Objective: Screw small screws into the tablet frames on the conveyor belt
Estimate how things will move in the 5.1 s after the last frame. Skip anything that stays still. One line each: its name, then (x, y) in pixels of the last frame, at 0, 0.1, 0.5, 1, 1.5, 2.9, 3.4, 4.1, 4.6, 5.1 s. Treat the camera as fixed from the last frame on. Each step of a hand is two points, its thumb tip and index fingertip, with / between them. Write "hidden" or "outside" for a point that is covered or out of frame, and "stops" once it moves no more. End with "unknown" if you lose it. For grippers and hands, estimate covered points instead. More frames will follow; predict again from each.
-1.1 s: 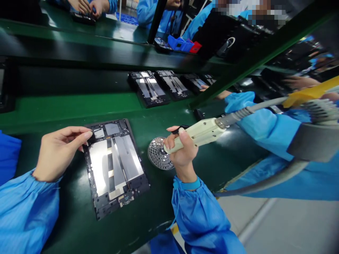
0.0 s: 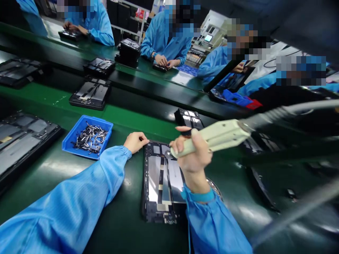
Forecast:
cream electric screwdriver: (212, 138) (192, 127) (173, 123) (169, 123) (225, 147) (281, 197) (277, 196) (268, 191) (327, 228) (246, 241)
open black tablet frame: (91, 92) (91, 92) (91, 92) (91, 92) (91, 92) (91, 92) (157, 172) (163, 179) stops
left hand: (148, 141)/(146, 143) (149, 142)/(146, 144) (148, 143)/(147, 145) (147, 143)/(147, 145) (149, 155)/(142, 157) unknown
right hand: (193, 129)/(178, 130) (177, 121)/(167, 124) (161, 117)/(154, 120) (156, 119)/(153, 126) (216, 132)/(198, 121) (268, 186)/(246, 176) (263, 181)/(238, 176) (249, 176)/(233, 174) (289, 208)/(251, 185) (224, 238)/(193, 208)

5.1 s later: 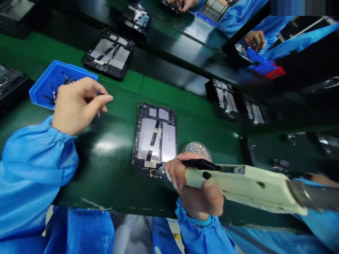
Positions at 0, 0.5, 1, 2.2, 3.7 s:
cream electric screwdriver: (233, 185) (227, 193) (303, 169) (264, 153) (168, 72)
small thin flex strip: (105, 95) (169, 143) (169, 140) (145, 100) (144, 104)
left hand: (112, 96)/(106, 98) (162, 144)/(168, 142) (171, 139)/(162, 136) (145, 101)/(139, 101) (142, 104)/(143, 106)
right hand: (209, 183)/(181, 160) (200, 192)/(178, 176) (296, 155)/(253, 146) (252, 143)/(230, 138) (154, 62)/(150, 78)

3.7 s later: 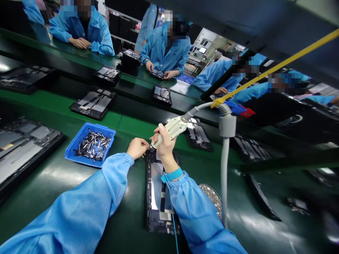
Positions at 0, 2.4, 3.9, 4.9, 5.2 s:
cream electric screwdriver: (171, 131) (257, 195) outside outside outside
open black tablet frame: (162, 192) (186, 126) hidden hidden hidden
left hand: (148, 147)/(149, 149) (170, 121)/(166, 116) (90, 145)/(93, 141) (161, 164)/(159, 162) (183, 206)/(178, 207)
right hand: (159, 125)/(157, 133) (245, 184)/(225, 182) outside/(217, 221) outside/(203, 223) outside/(190, 221)

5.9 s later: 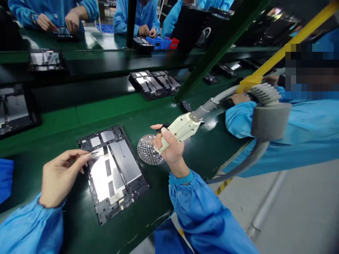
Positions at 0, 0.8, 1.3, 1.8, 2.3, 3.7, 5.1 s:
cream electric screwdriver: (179, 131) (175, 132) (184, 134) (155, 136) (83, 111) (76, 107) (173, 128)
open black tablet frame: (13, 109) (13, 109) (13, 109) (13, 109) (13, 109) (13, 109) (62, 97)
small thin flex strip: (94, 152) (82, 143) (86, 142) (93, 139) (94, 138) hidden hidden
left hand: (92, 153)/(87, 154) (79, 146)/(74, 147) (83, 142)/(81, 146) (91, 138)/(89, 142) (93, 138)/(92, 143) (94, 138)/(94, 142) (76, 119)/(71, 112)
right hand: (161, 129)/(154, 129) (160, 130)/(153, 132) (166, 132)/(157, 132) (138, 138)/(128, 135) (58, 111)/(67, 119) (41, 110)/(58, 118) (157, 126)/(151, 130)

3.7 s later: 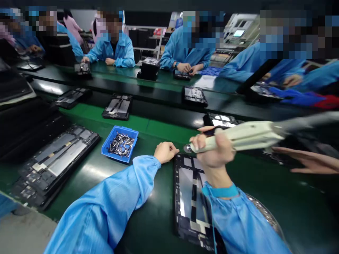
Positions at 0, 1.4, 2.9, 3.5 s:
cream electric screwdriver: (238, 138) (338, 219) outside outside
open black tablet frame: (118, 107) (159, 108) (178, 170) (196, 192)
left hand: (176, 150)/(175, 153) (170, 128)/(169, 121) (172, 167)/(166, 152) (127, 136)/(117, 136)
right hand: (215, 129)/(200, 132) (307, 197)/(275, 191) outside (272, 249)/(234, 217)

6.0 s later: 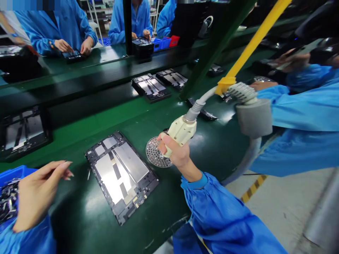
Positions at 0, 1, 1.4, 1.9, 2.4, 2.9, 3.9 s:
cream electric screwdriver: (179, 133) (177, 140) (150, 140) (74, 133) (74, 135) (69, 128) (198, 132)
left hand: (69, 161)/(70, 166) (95, 151)/(93, 153) (96, 149)/(94, 155) (98, 149)/(95, 155) (96, 151)/(96, 155) (88, 149)/(89, 154) (82, 153)/(83, 150)
right hand: (160, 133)/(160, 141) (163, 140)/(154, 138) (136, 139)/(130, 140) (55, 136)/(67, 142) (54, 139)/(70, 144) (27, 136)/(50, 138) (178, 135)/(168, 133)

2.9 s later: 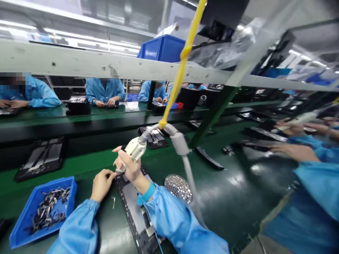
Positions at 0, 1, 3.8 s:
cream electric screwdriver: (132, 152) (213, 173) (195, 171)
open black tablet frame: (42, 157) (42, 157) (128, 209)
left hand: (116, 173)/(116, 178) (111, 175)/(111, 174) (132, 199)/(118, 189)
right hand: (118, 151)/(116, 155) (198, 172)/(189, 171) (181, 169)/(177, 171)

